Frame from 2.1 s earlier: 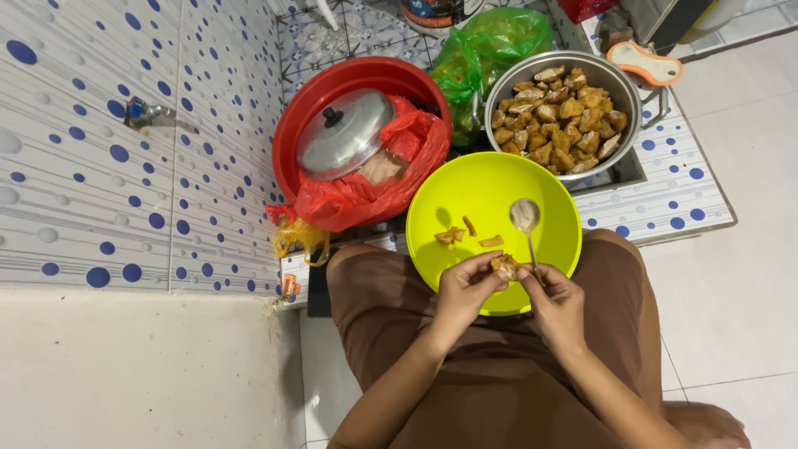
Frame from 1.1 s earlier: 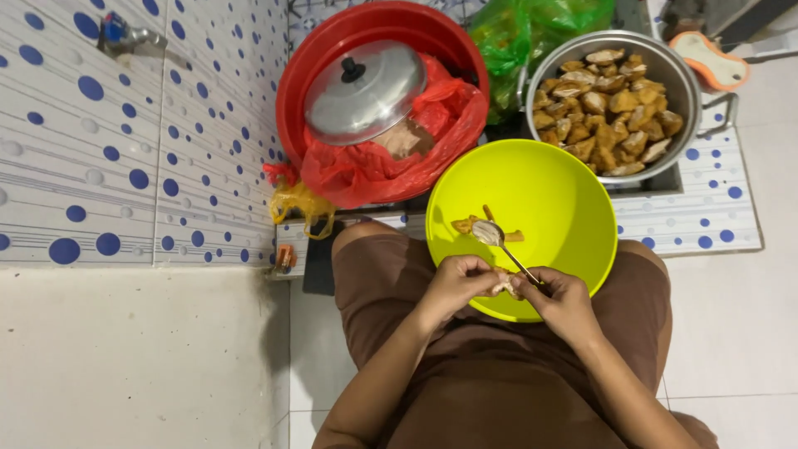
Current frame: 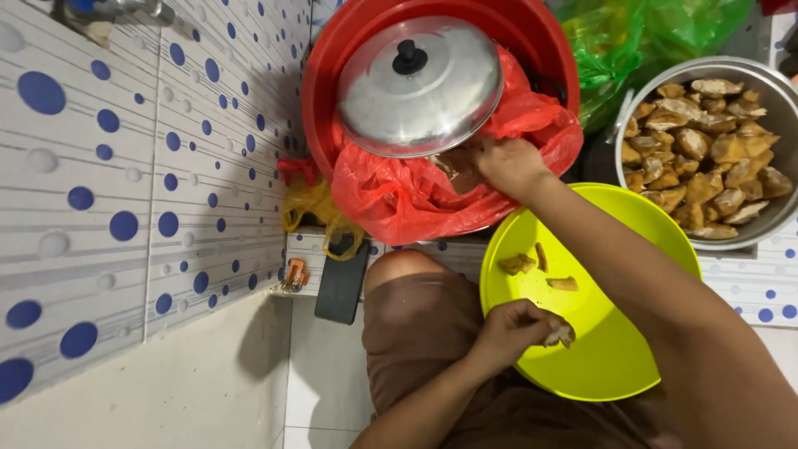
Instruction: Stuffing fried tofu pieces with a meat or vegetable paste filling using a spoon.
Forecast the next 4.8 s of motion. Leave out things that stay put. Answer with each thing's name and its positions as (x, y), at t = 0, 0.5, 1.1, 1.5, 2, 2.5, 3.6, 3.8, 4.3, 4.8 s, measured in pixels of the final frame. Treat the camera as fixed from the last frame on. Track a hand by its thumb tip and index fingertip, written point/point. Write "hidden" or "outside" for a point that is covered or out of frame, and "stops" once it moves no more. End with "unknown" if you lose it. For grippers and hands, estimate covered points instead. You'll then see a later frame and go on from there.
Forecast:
metal spoon: (451, 166) (456, 165) (531, 174) (613, 320) (639, 391) (656, 427) (632, 421) (627, 418) (643, 417) (678, 408)
fried tofu piece: (559, 333) (560, 333) (557, 325) (557, 328) (589, 373) (597, 398) (599, 388) (595, 387) (586, 367) (593, 399)
left hand: (557, 322)/(550, 329) (559, 322)/(553, 324) (551, 318)/(546, 314) (544, 312)/(533, 324) (581, 358)/(583, 361) (588, 382)/(597, 379) (588, 395)/(583, 381) (587, 393)/(577, 379) (572, 367)/(564, 353) (581, 390)/(579, 377)
right hand: (487, 156)/(481, 152) (498, 151)/(495, 158) (565, 188)/(551, 182) (671, 361)/(654, 338) (679, 431)/(669, 412) outside outside/(656, 442) outside/(648, 437) outside/(669, 436) outside/(710, 436)

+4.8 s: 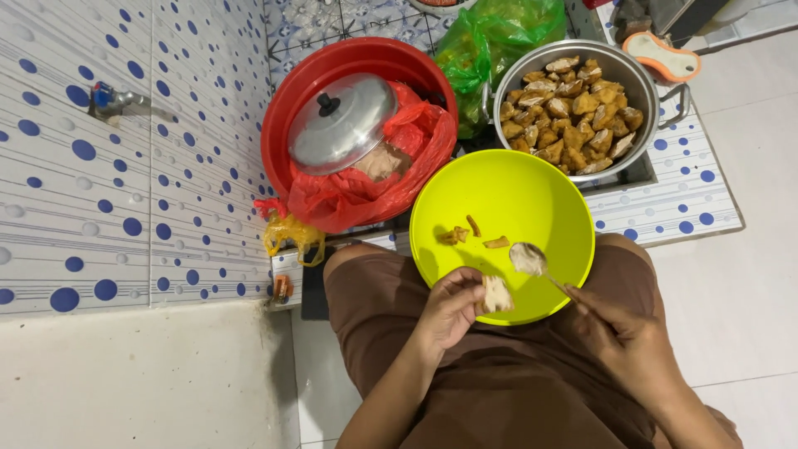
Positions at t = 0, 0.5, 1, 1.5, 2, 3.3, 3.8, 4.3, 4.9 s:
metal spoon: (549, 277) (538, 319) (528, 305) (532, 293) (550, 281) (505, 270) (517, 253) (564, 207) (560, 183)
fried tofu piece: (495, 294) (483, 272) (481, 262) (486, 266) (497, 288) (505, 282) (511, 276) (570, 216) (579, 113)
left hand: (483, 290)/(481, 281) (471, 273)/(463, 264) (465, 260)/(460, 264) (475, 270)/(468, 264) (488, 290)/(481, 281) (496, 282)/(493, 281) (491, 281)/(489, 268) (461, 269)/(457, 250) (425, 237)/(407, 220)
right hand: (585, 324)/(574, 289) (583, 347)/(564, 326) (599, 340)/(560, 316) (585, 338)/(563, 309) (588, 330)/(580, 297) (522, 292)/(519, 289) (513, 293)/(528, 274) (569, 230)/(582, 220) (566, 119)/(576, 108)

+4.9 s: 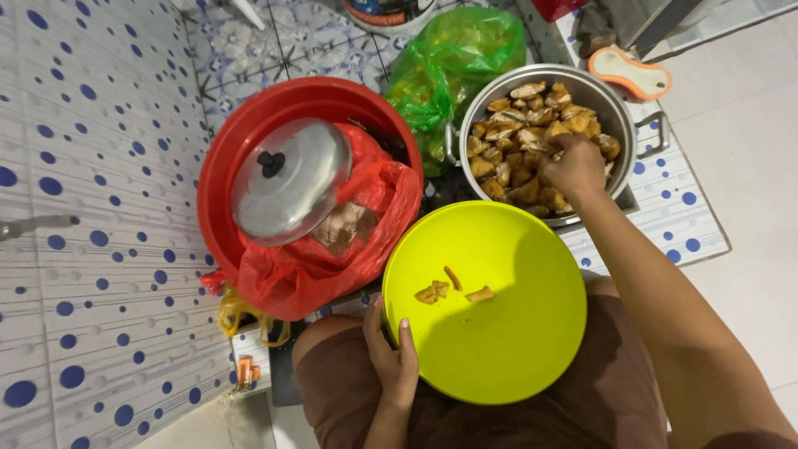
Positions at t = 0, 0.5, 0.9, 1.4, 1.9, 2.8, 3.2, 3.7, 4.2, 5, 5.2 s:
metal spoon: (543, 240) (540, 219) (537, 202) (429, 267) (379, 216) (355, 211) (361, 220) stops
small fried tofu piece: (426, 296) (426, 296) (426, 296) (426, 296) (426, 296) (426, 296) (426, 296) (430, 301) (469, 375) (475, 379) (469, 374)
left hand: (402, 322)/(378, 301) (400, 316)/(381, 297) (396, 322)/(381, 302) (394, 331)/(381, 308) (391, 333)/(376, 312) (381, 322)/(363, 301) (388, 321)/(377, 303) (387, 343)/(374, 325) (479, 392)/(463, 357) (467, 388)/(466, 370) (457, 381)/(457, 367)
right hand: (540, 160)/(549, 146) (516, 150)/(533, 146) (547, 235)/(548, 253) (461, 307)/(444, 292) (397, 235)/(400, 237) (356, 230)/(337, 214) (507, 280)/(498, 266) (435, 302)/(425, 293) (485, 385)/(488, 361) (481, 389)/(486, 367) (475, 382)/(478, 364)

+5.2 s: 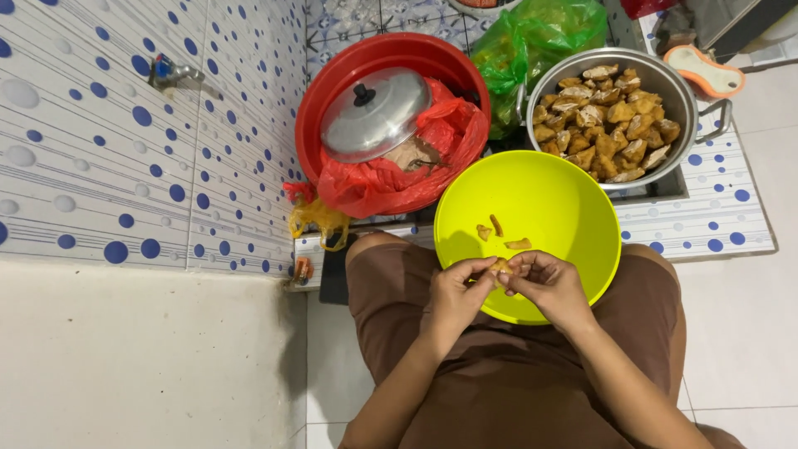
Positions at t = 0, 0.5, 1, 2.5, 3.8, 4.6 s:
metal spoon: (421, 163) (421, 163) (421, 163) hidden (504, 235) (529, 272)
small fried tofu piece: (501, 268) (483, 264) (475, 249) (469, 240) (467, 237) (488, 260)
left hand: (491, 271)/(493, 259) (475, 263)/(481, 249) (472, 250)/(471, 241) (462, 237)/(461, 231) (455, 233)/(458, 235) (474, 257)/(479, 256)
right hand: (504, 281)/(510, 268) (497, 267)/(493, 258) (486, 243)/(480, 237) (433, 157)/(439, 166) (545, 259)/(535, 246) (586, 303)/(564, 288)

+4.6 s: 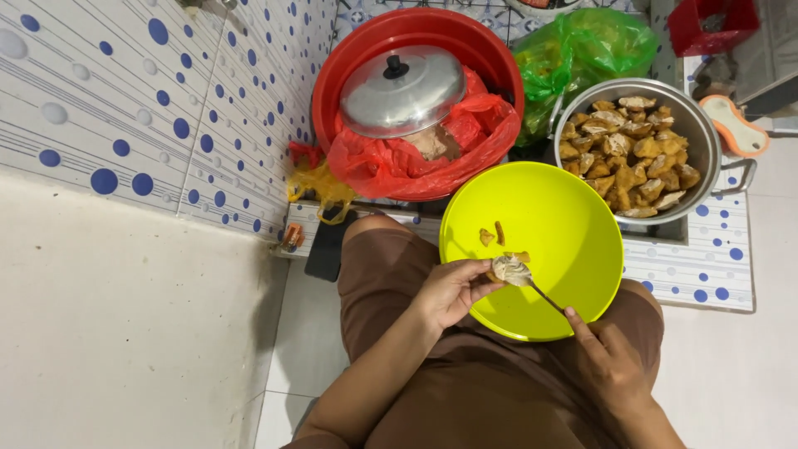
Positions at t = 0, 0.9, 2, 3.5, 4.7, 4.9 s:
metal spoon: (539, 291) (569, 307) (563, 307) (623, 293) stops
small fried tofu piece: (500, 269) (507, 262) (511, 274) (495, 258) (608, 100) (601, 116)
left hand: (488, 264)/(493, 264) (497, 261)/(496, 251) (510, 278)/(507, 265) (500, 245)/(509, 248) (636, 73)/(627, 92) (642, 64)/(632, 51)
right hand: (590, 332)/(573, 315) (616, 350)/(606, 334) (610, 349)/(601, 333) (642, 333)/(644, 321) (634, 331)/(640, 323) (635, 331)/(640, 323)

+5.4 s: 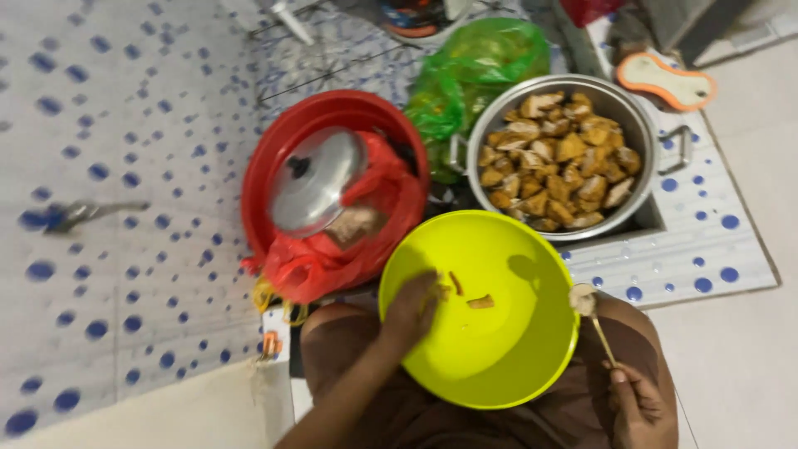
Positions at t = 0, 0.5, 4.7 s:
metal spoon: (598, 329) (434, 260) hidden
lime green plastic bowl: (479, 308) (473, 313) (513, 298)
left hand: (433, 298)/(436, 278) (412, 394)/(387, 364) (274, 289)/(272, 288)
right hand: (617, 372)/(612, 362) (470, 287)/(467, 277) (479, 193)/(481, 199)

